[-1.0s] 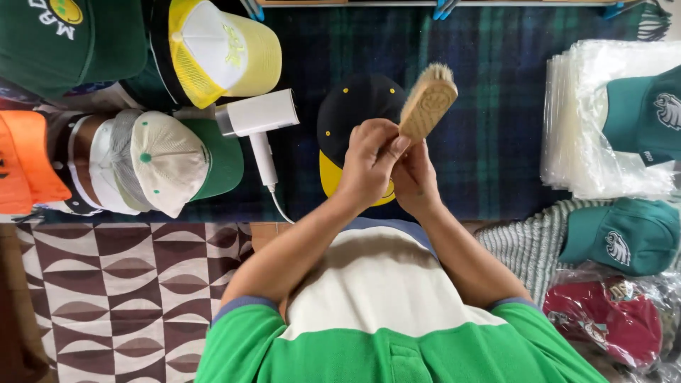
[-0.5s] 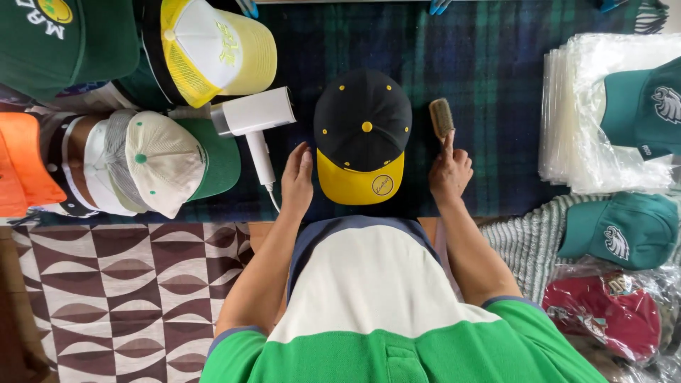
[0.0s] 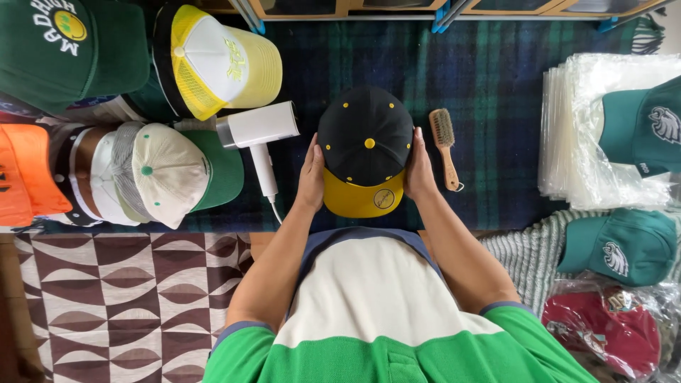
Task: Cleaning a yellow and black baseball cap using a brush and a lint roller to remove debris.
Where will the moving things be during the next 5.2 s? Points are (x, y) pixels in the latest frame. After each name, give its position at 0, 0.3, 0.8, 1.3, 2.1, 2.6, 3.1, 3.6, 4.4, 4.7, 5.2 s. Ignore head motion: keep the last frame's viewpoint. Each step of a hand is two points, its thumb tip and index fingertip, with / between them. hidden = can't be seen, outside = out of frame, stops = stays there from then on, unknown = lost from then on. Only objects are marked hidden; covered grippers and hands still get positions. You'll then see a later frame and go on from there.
black and yellow baseball cap: (365, 151) (368, 107) (364, 46) (367, 40) (352, 183) (352, 186) (363, 197) (356, 186) (358, 185) (351, 179) (348, 187)
left hand: (317, 149)/(319, 134) (316, 116)/(318, 101) (314, 69)/(318, 64) (313, 70)/(314, 72) (308, 177)/(318, 148) (319, 167)/(326, 164) (312, 152)/(320, 148) (301, 144)/(307, 132) (323, 169)/(323, 167) (317, 155)/(325, 121) (350, 163)/(354, 154)
right hand: (419, 136)/(412, 124) (421, 97)/(409, 86) (422, 36)/(406, 42) (417, 44)/(427, 20) (400, 174)/(391, 139) (396, 164)/(386, 159) (409, 146)/(399, 130) (406, 164)/(374, 162) (408, 160)/(397, 150) (395, 157)/(377, 138) (377, 182)/(366, 172)

